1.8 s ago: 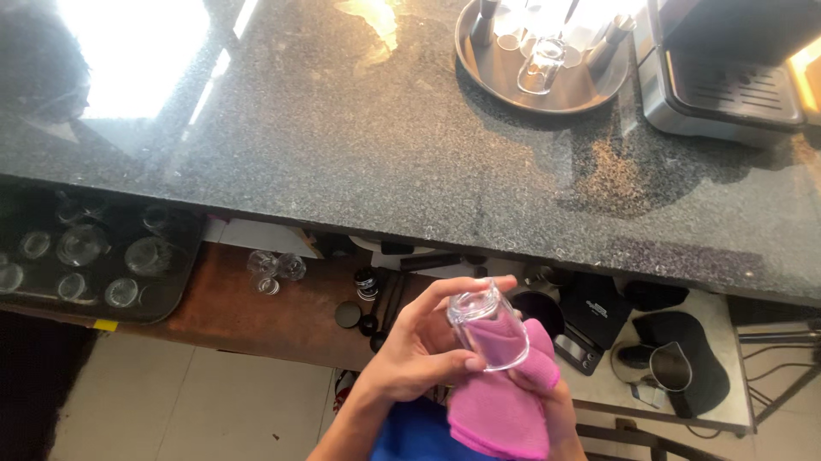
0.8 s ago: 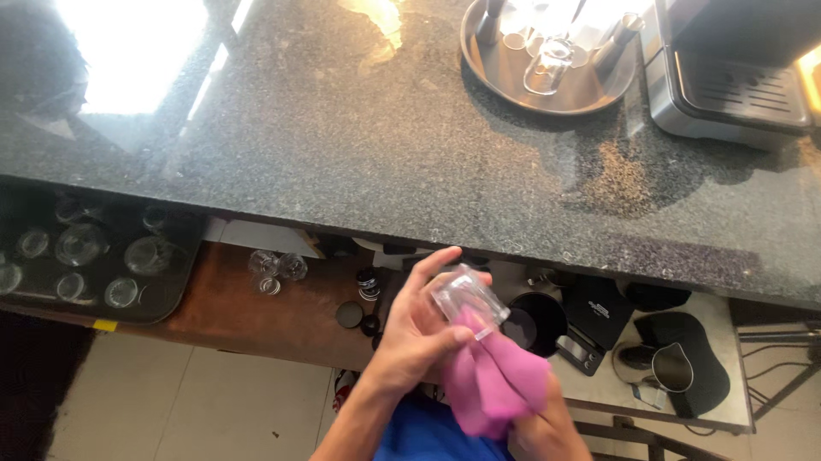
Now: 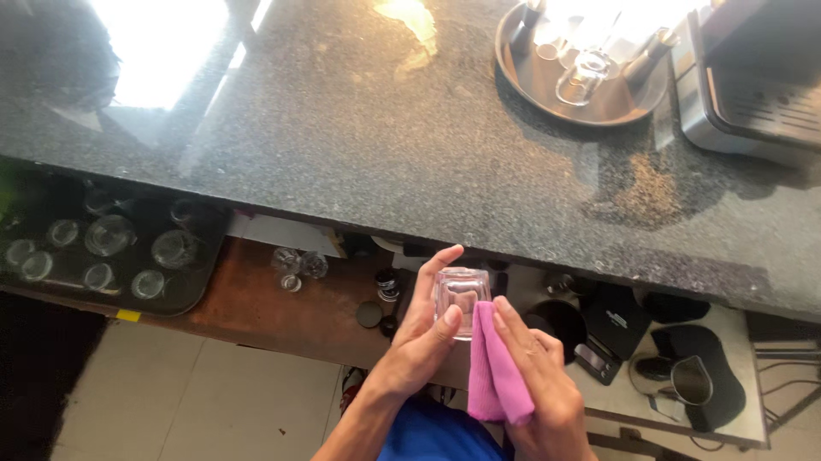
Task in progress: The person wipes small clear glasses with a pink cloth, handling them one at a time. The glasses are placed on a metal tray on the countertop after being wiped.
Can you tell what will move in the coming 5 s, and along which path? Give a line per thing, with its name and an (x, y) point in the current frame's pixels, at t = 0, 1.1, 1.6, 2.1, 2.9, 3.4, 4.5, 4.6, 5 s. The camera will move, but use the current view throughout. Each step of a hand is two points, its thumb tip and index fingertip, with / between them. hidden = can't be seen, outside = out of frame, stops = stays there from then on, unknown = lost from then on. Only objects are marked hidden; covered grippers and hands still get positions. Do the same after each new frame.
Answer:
pink cloth: (495, 368) (426, 298) (359, 299) (300, 305) (289, 321) (335, 323) (492, 324) (496, 333) (533, 320)
small clear square glass: (462, 302) (395, 291) (344, 278) (305, 264) (305, 268) (341, 272) (452, 295) (457, 292) (488, 302)
left hand: (458, 309)/(459, 247) (399, 297)/(416, 239) (336, 287)/(366, 232) (293, 272)/(322, 224) (290, 252)/(321, 218) (321, 261)/(348, 225) (433, 285)/(448, 241) (462, 292)/(442, 239) (474, 288)/(489, 264)
right hand: (493, 370)/(498, 312) (415, 307)/(429, 261) (342, 315)/(364, 264) (286, 312)/(296, 275) (291, 318)/(294, 282) (334, 320)/(335, 279) (485, 323)/(485, 279) (486, 332)/(492, 287) (531, 309)/(529, 279)

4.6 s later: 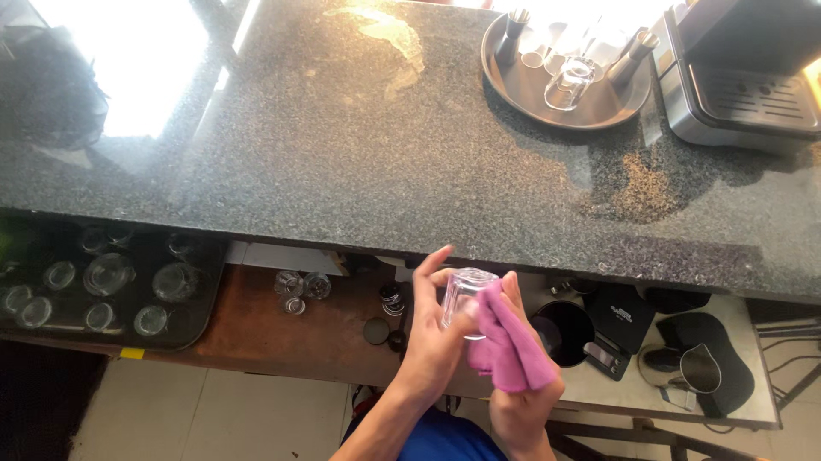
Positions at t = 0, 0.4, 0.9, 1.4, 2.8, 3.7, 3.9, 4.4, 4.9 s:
pink cloth: (511, 341) (539, 324) (548, 315) (525, 338) (521, 333) (456, 339) (472, 305) (460, 307) (461, 288)
small clear square glass: (468, 302) (500, 310) (514, 313) (502, 311) (471, 312) (426, 291) (428, 305) (387, 282) (385, 291)
left hand: (473, 302)/(448, 251) (485, 298)/(496, 272) (492, 297)/(513, 274) (473, 304)/(505, 286) (444, 301)/(476, 280) (404, 291)/(420, 257) (413, 298)/(426, 258) (403, 299)/(382, 238) (404, 316)/(385, 260)
right hand: (501, 340)/(503, 295) (543, 314)/(539, 285) (543, 324)/(554, 284) (539, 355)/(546, 310) (515, 339)/(520, 304) (435, 342)/(446, 304) (442, 309)/(454, 269) (424, 304)/(422, 262) (421, 289)/(413, 255)

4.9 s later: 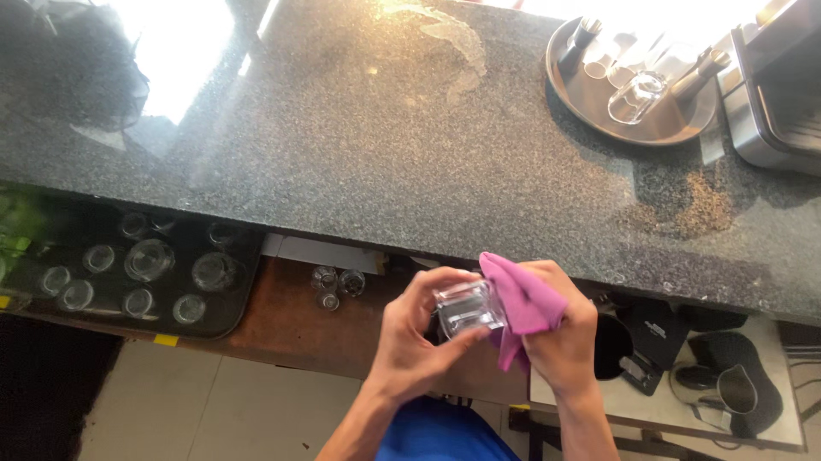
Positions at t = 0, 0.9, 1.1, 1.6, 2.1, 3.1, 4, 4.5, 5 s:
pink cloth: (522, 302) (485, 310) (502, 338) (599, 248) (567, 244) stops
small clear square glass: (468, 307) (430, 294) (427, 291) (435, 278) (516, 228) (593, 79) stops
left hand: (488, 335)/(469, 276) (437, 310)/(420, 260) (423, 299)/(409, 252) (405, 255)/(438, 232) (529, 225)/(528, 183) (606, 87)/(617, 37) (601, 96)/(619, 46) (600, 95)/(616, 46) (601, 88)/(616, 38)
right hand: (504, 307)/(498, 272) (465, 312)/(465, 274) (480, 335)/(472, 295) (595, 265)/(597, 208) (573, 276)/(571, 213) (650, 113)/(672, 64) (642, 104)/(666, 57) stops

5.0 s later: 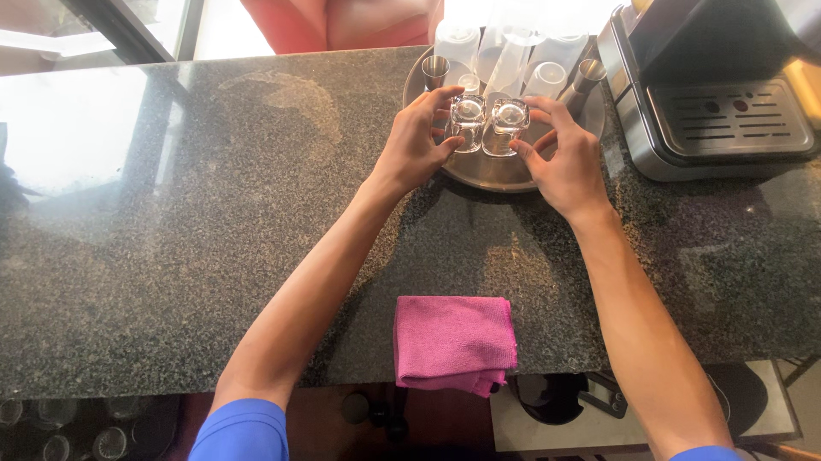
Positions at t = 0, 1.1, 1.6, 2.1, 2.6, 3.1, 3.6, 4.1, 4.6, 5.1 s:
small clear square glass: (466, 123) (466, 125) (465, 125) (466, 126) (447, 141) stops
small clear square glass: (505, 127) (505, 127) (504, 127) (505, 128) (488, 144) stops
small clear shot glass: (263, 362) (263, 362) (263, 362) (263, 362) (263, 362) (263, 362) (263, 362) (263, 362) (263, 362) (210, 373)
left hand: (464, 142)/(462, 86) (463, 145)/(463, 88) (463, 147)/(460, 87) (463, 148)/(462, 87) (405, 136)/(410, 111) (297, 409)/(301, 405) outside outside/(252, 460) (232, 391)/(234, 352) (194, 394)/(181, 363)
right hand: (509, 147)/(529, 98) (508, 146)/(530, 97) (507, 148)/(529, 98) (508, 149)/(529, 99) (572, 111)/(571, 91) (544, 384)/(550, 364) outside (265, 453)/(263, 432) (291, 446)/(282, 426) (342, 457)/(330, 437)

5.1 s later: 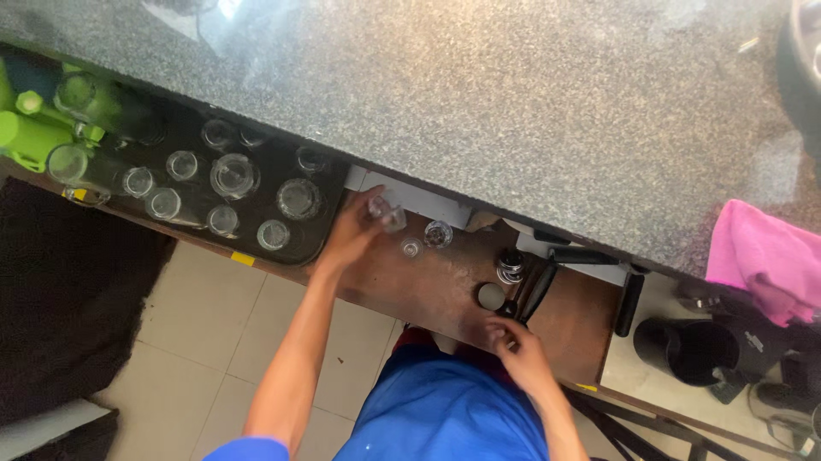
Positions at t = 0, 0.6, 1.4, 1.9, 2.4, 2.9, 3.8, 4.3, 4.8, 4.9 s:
pink cloth: (770, 259) (752, 257) (793, 445) outside outside outside (789, 393) outside outside (817, 436)
small clear shot glass: (387, 214) (554, 358) (786, 378) outside outside outside outside outside outside (819, 403)
left hand: (392, 223)/(385, 189) (554, 362)/(571, 324) outside/(814, 346) outside outside outside outside outside outside outside
right hand: (497, 341)/(488, 320) (712, 312)/(786, 234) outside outside outside outside outside outside outside outside

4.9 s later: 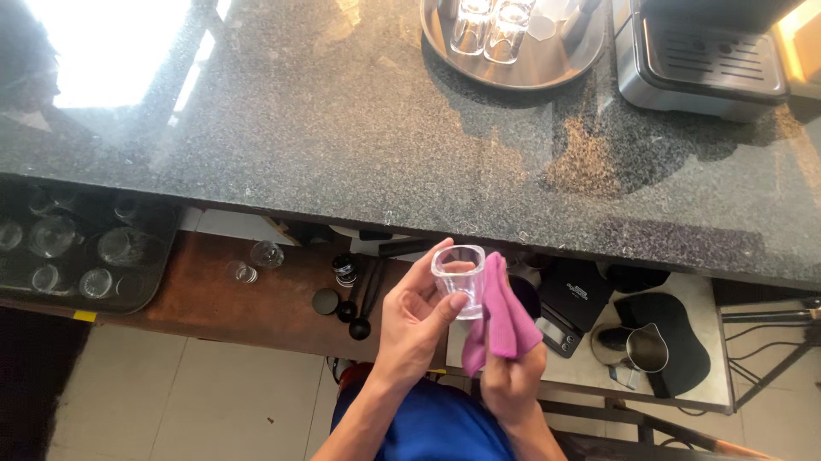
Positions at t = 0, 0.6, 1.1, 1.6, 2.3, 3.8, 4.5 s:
pink cloth: (503, 315) (518, 292) (494, 304) (498, 314) (513, 298) (417, 336) (501, 372)
small clear shot glass: (460, 280) (470, 294) (447, 273) (451, 275) (471, 302) (378, 287) (467, 350)
left hand: (466, 301)/(451, 245) (478, 314)/(462, 255) (470, 296)/(440, 234) (468, 303)/(437, 243) (482, 338)/(462, 265) (376, 319)/(382, 250) (455, 379)/(462, 307)
right hand: (494, 318)/(503, 271) (505, 298)/(510, 266) (481, 307)/(498, 257) (491, 331)/(498, 299) (512, 318)/(506, 292) (424, 353)/(431, 312) (524, 400)/(508, 361)

